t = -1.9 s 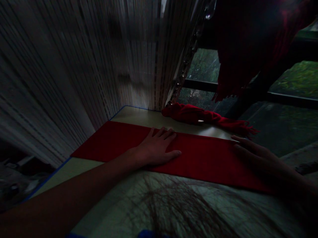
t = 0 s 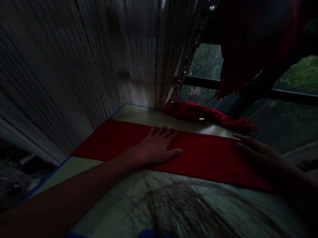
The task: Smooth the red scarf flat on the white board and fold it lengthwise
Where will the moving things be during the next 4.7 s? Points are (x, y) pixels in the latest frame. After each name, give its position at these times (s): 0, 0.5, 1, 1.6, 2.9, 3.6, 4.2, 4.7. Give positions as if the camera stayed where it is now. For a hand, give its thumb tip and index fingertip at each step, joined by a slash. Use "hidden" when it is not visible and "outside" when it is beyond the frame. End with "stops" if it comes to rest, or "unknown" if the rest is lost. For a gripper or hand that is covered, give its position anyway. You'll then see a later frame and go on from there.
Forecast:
right hand: (235, 144)/(232, 136) (236, 144)/(232, 136) (235, 145)/(232, 137) (248, 133)/(235, 134) unknown

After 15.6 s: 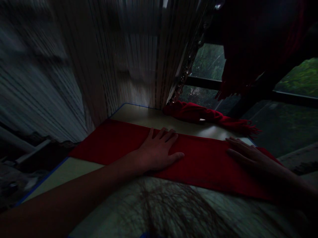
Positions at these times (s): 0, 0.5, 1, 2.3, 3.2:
left hand: (186, 155)/(179, 135) (177, 154)/(171, 131) (192, 165)/(181, 142) (188, 158)/(178, 135) (189, 158)/(179, 136)

